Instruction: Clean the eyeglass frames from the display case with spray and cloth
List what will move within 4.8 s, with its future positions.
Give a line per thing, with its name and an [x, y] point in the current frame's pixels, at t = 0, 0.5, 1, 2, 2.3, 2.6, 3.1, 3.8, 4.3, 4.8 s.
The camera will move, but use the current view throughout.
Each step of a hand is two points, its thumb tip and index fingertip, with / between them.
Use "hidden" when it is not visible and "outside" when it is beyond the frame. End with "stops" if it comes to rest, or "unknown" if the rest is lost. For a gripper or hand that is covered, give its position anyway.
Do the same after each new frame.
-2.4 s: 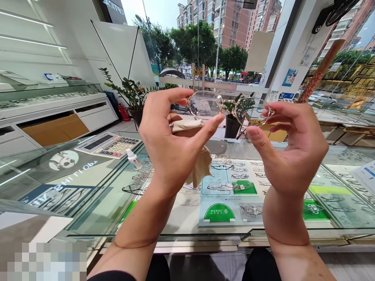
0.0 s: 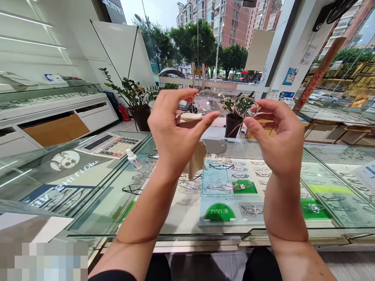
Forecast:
rose-gold wire eyeglasses: [226, 104] [227, 105] [227, 105] [231, 106] [230, 107] [231, 108] [234, 111] [233, 112] [233, 112] [230, 111]
beige cleaning cloth: [196, 153] [197, 153] [197, 153] [197, 156] [196, 157] [196, 159] stops
left hand: [220, 114]/[200, 93] [221, 116]/[205, 94] [222, 116]/[207, 94] [224, 120]/[207, 97] [225, 122]/[205, 98] [226, 124]/[204, 96] [226, 126]/[203, 102] [227, 129]/[203, 101] [230, 130]/[202, 103] [226, 127]/[204, 99]
right hand: [245, 121]/[253, 103] [246, 120]/[255, 101] [247, 121]/[256, 101] [253, 122]/[257, 103] [254, 122]/[259, 104] [253, 125]/[262, 106] [257, 126]/[266, 108] [258, 128]/[262, 110] [257, 130]/[263, 110] [251, 128]/[257, 111]

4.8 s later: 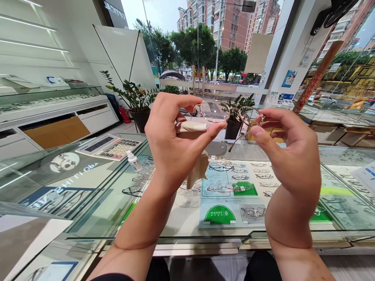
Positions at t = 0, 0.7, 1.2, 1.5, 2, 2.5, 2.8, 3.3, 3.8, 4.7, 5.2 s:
rose-gold wire eyeglasses: [230, 113] [230, 107] [231, 108] [230, 108] [227, 106] [226, 106] [226, 108] [228, 106] [227, 106] [230, 108] [230, 108]
beige cleaning cloth: [197, 162] [198, 157] [199, 155] [199, 155] [200, 155] [200, 155] [200, 154] [202, 153] [205, 151] [206, 154] [206, 156]
left hand: [227, 129]/[206, 102] [222, 121]/[207, 97] [221, 118]/[209, 99] [220, 118]/[208, 100] [222, 119]/[203, 97] [219, 116]/[201, 97] [220, 121]/[203, 98] [221, 119]/[202, 90] [217, 117]/[200, 87] [222, 117]/[205, 94] [224, 116]/[206, 99]
right hand: [251, 130]/[257, 114] [248, 122]/[256, 104] [249, 121]/[257, 102] [248, 121]/[256, 102] [244, 120]/[254, 103] [252, 116]/[252, 108] [254, 115]/[251, 109] [267, 108]/[262, 106] [264, 109]/[258, 103] [266, 108]/[261, 99] [264, 106]/[261, 106]

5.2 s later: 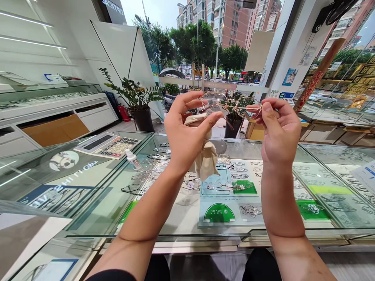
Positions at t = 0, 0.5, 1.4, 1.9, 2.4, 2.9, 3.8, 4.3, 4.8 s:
rose-gold wire eyeglasses: [230, 105] [231, 106] [242, 105] [210, 150] [213, 159] [213, 159] [214, 158] hidden hidden
black round eyeglasses: [223, 165] [223, 165] [223, 165] [223, 165] [223, 165] [223, 165] [223, 165] [215, 162] [218, 164]
beige cleaning cloth: [206, 154] [207, 152] [205, 184] [180, 179] [189, 181] [191, 181] [190, 183] [190, 184] [193, 185]
left hand: [223, 113]/[205, 96] [222, 114]/[202, 94] [228, 115]/[234, 127] [197, 148]/[194, 150] [203, 154]/[201, 157] [205, 155]/[203, 159] [206, 157]/[204, 159] [207, 156]/[205, 160] [211, 159]/[211, 160]
right hand: [264, 103]/[262, 103] [265, 108]/[258, 103] [241, 124]/[238, 121] [226, 153]/[227, 156] [223, 176]/[224, 179] [223, 177]/[224, 181] [222, 170]/[221, 172] [223, 162]/[219, 161] [220, 166]/[214, 160]

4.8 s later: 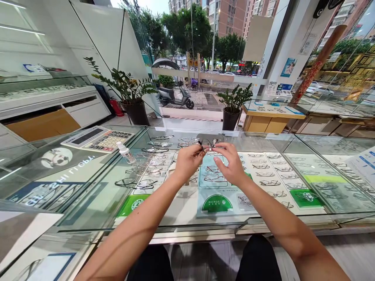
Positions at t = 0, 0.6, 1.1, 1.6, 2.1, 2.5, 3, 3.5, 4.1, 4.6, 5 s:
black round eyeglasses: [210, 148] [218, 150] [223, 153] [224, 149] [218, 154] [217, 154] [216, 154] [220, 152] [228, 144] [243, 135] [236, 140]
beige cleaning cloth: [189, 177] [182, 169] [189, 172] [190, 176] [193, 174] [191, 176] [193, 175] [191, 180] [191, 182] [183, 186] [177, 182]
left hand: [207, 150]/[207, 151] [208, 153]/[213, 152] [196, 138]/[196, 138] [209, 149]/[207, 149] [209, 149]/[205, 138] [206, 148]/[204, 141] [208, 147]/[208, 136] [210, 159]/[215, 151] [215, 158]/[213, 159] [199, 143]/[201, 137] [186, 142]/[182, 135]
right hand: [216, 157]/[210, 151] [220, 150]/[221, 152] [223, 155]/[226, 156] [227, 148]/[230, 150] [221, 153]/[223, 156] [221, 152]/[223, 155] [221, 153]/[222, 156] [223, 151]/[225, 153] [233, 143]/[233, 145] [244, 135]/[244, 137] [241, 137]/[241, 138]

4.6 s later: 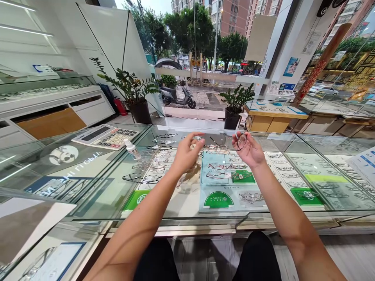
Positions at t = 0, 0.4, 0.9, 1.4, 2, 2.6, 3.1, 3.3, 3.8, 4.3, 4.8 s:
black round eyeglasses: [244, 133] [237, 138] [236, 140] [237, 139] [224, 147] [221, 148] [216, 154] [217, 154] [220, 149] [223, 149] [229, 146]
beige cleaning cloth: [189, 176] [182, 163] stops
small spray bottle: [132, 150] [132, 150] [125, 145] [117, 131] [197, 137] [199, 149] [202, 150] [203, 150] [206, 152] [212, 157] [148, 125]
left hand: [202, 140]/[203, 135] [189, 140]/[186, 133] [150, 135]/[131, 134] [147, 128]/[117, 119] [204, 136]/[199, 127] [194, 132]/[201, 153] [210, 144]/[205, 153] [211, 145]/[205, 153] [217, 148]/[210, 154] [221, 157]/[215, 159] [155, 127]/[152, 124]
right hand: [245, 133]/[246, 135] [243, 135]/[243, 136] [242, 136]/[243, 137] [243, 135]/[243, 137] [232, 142]/[231, 144] [223, 150]/[223, 152] [217, 155]/[218, 157] [217, 155]/[218, 157] [222, 150]/[222, 153] [224, 147]/[225, 150] [228, 144]/[231, 145]

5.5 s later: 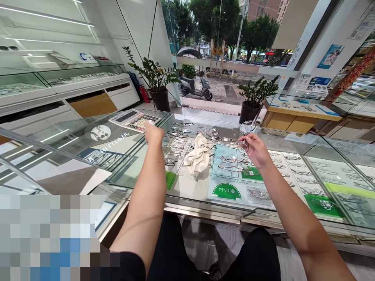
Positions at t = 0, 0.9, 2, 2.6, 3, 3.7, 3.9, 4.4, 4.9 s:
black round eyeglasses: [244, 140] [244, 142] [242, 138] [242, 138] [243, 138] [239, 138] [238, 138] [241, 138] [232, 130]
beige cleaning cloth: [197, 155] [200, 154] [241, 150] [243, 154] [243, 154] [241, 156] [245, 156] [244, 157] [240, 150]
small spray bottle: [152, 127] [159, 132] stops
left hand: [163, 132]/[151, 125] [199, 141]/[194, 142] [229, 152]/[226, 151] [242, 145]/[236, 148] [247, 153]/[242, 154] [246, 151]/[239, 150] [242, 146]/[236, 153] [246, 153]/[239, 151] [237, 141]/[230, 142]
right hand: [245, 138]/[248, 140] [245, 138]/[247, 140] [242, 138]/[240, 141] [243, 140]/[242, 143] [244, 139]/[242, 142] [239, 142]/[239, 145] [241, 141]/[240, 144] [244, 140]/[242, 143] [233, 146]/[236, 155]

